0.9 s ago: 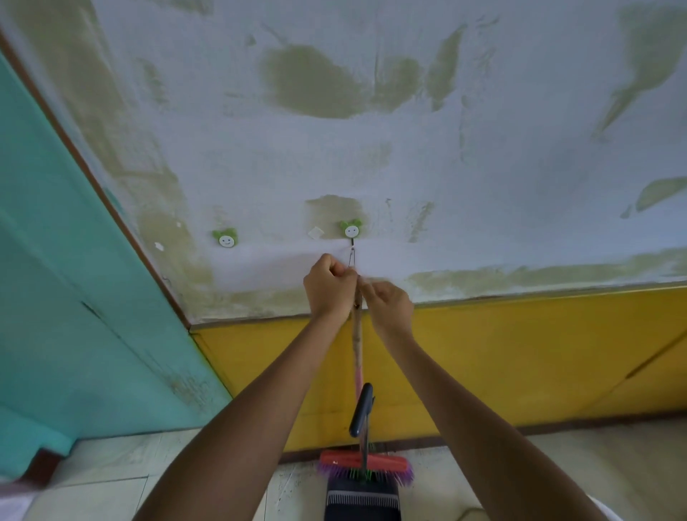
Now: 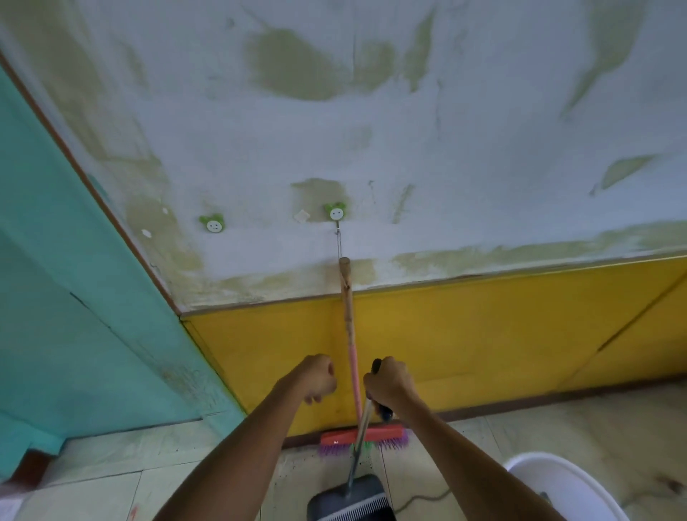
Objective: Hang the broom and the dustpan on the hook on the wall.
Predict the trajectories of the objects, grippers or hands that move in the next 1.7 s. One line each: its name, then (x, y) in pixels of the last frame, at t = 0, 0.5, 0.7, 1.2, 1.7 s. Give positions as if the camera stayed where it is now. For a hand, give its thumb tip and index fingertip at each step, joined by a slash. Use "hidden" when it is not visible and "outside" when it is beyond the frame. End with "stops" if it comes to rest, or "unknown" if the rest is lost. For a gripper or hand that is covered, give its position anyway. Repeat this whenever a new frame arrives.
red broom with pink handle: (353, 365) (341, 394) (340, 382) hidden hidden
dark long-handled dustpan: (353, 471) (343, 449) (343, 415) (329, 383) (338, 384)
left hand: (330, 386)/(332, 381) (369, 355)/(347, 359) (352, 325)/(345, 336) (346, 302)/(346, 307) (355, 296)/(354, 298)
right hand: (376, 379)/(377, 387) (365, 324)/(370, 328) (346, 297)/(349, 297) (345, 272)/(345, 270) (344, 261)/(346, 265)

